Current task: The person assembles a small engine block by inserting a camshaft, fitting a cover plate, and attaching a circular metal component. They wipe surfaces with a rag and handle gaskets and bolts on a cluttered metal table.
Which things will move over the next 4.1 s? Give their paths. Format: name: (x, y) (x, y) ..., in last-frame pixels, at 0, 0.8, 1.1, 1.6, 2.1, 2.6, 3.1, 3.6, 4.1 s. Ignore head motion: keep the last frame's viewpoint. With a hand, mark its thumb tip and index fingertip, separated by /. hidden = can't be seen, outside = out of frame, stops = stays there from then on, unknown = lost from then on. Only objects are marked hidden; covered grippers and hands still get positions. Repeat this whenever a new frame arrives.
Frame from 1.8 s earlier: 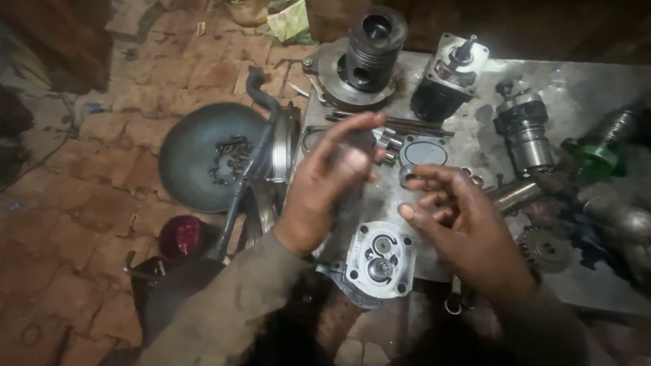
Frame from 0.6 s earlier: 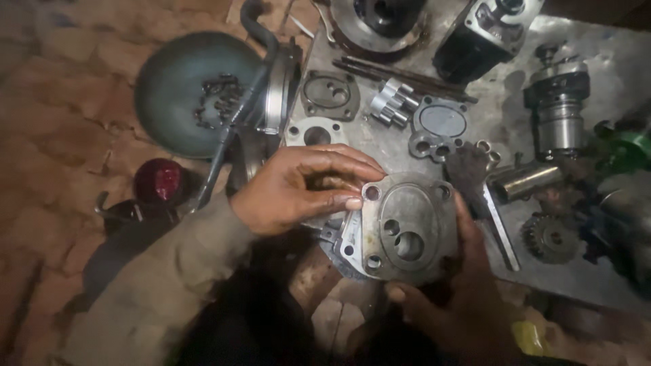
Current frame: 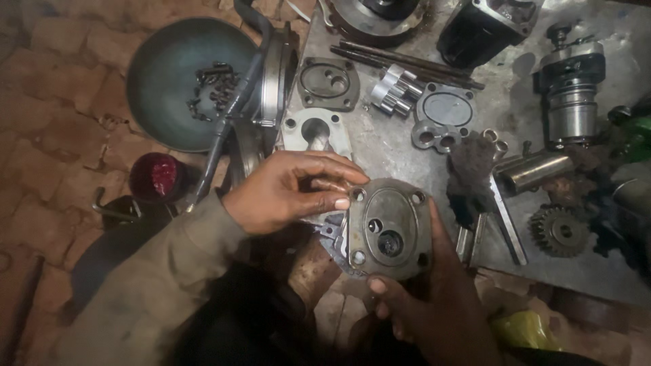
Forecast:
four-hole metal cover plate with oval groove: (390, 229) (447, 206) (432, 216) (406, 240) (389, 236) (391, 236) (390, 248) stops
small splined steel sleeve: (390, 243) (385, 247) (381, 249) (339, 188) (353, 184) (367, 181) (349, 172) stops
left hand: (346, 205)/(365, 181) (373, 270)/(384, 241) (374, 276)/(387, 239) (355, 199)/(356, 173) (361, 194)/(363, 171) (373, 196)/(377, 175) (342, 172)/(358, 161) stops
right hand: (377, 286)/(427, 206) (479, 230)/(481, 187) (463, 242)/(465, 194) (431, 268)/(441, 211) (386, 288)/(430, 220) (372, 295)/(449, 194) (361, 292)/(423, 214) (355, 292)/(409, 218) (358, 301)/(396, 226)

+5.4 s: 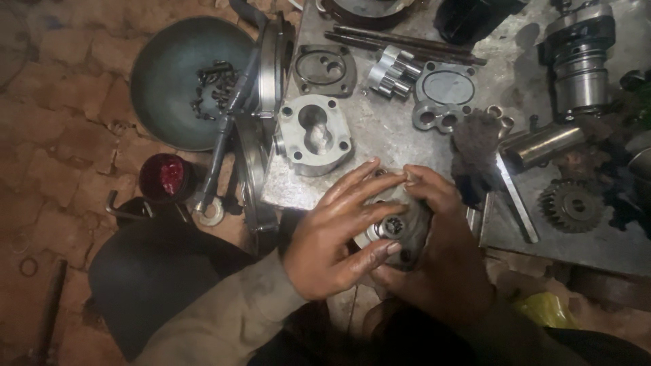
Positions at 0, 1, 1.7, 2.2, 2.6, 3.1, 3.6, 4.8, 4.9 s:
four-hole metal cover plate with oval groove: (395, 220) (388, 215) (387, 214) (385, 215) (383, 215) (385, 210) (371, 198) (372, 217) (378, 213)
aluminium pump body with shaft and flange: hidden (353, 231) (361, 227) (364, 234) (366, 233) (364, 225) (355, 210) (354, 215) (359, 208)
left hand: (391, 248)/(397, 213) (372, 266)/(330, 179) (399, 243)/(343, 191) (403, 254)/(342, 198) (403, 253)/(343, 195) (403, 257)/(357, 185) (391, 225)/(336, 182) (402, 258)/(337, 206) (405, 259)/(346, 217)
right hand: (370, 265)/(409, 187) (367, 264)/(411, 180) (364, 253)/(400, 182) (378, 241)/(391, 214) (376, 240)/(383, 207) (376, 240)/(382, 204) (352, 217)/(371, 164) (406, 142)/(407, 146) (393, 147)/(391, 150)

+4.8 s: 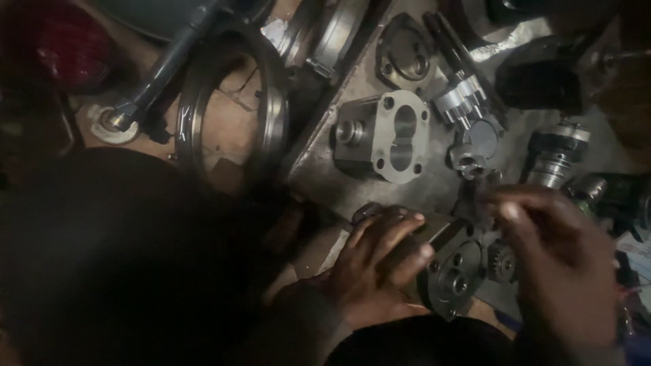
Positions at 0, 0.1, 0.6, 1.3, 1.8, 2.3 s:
four-hole metal cover plate with oval groove: (455, 274) (460, 273) (466, 279) (457, 279) (460, 308) (479, 302)
aluminium pump body with shaft and flange: (415, 254) (423, 249) (440, 257) (435, 262) (430, 305) (440, 304)
left hand: (444, 311)/(426, 250) (443, 312)/(441, 271) (463, 323)/(464, 272) (428, 284)/(433, 274) (450, 333)/(449, 282) (457, 345)/(473, 275)
right hand: (513, 216)/(498, 214) (491, 210)/(477, 207) (492, 217)/(470, 218) (556, 206)/(545, 182) (459, 189)/(436, 212) (546, 250)/(523, 237)

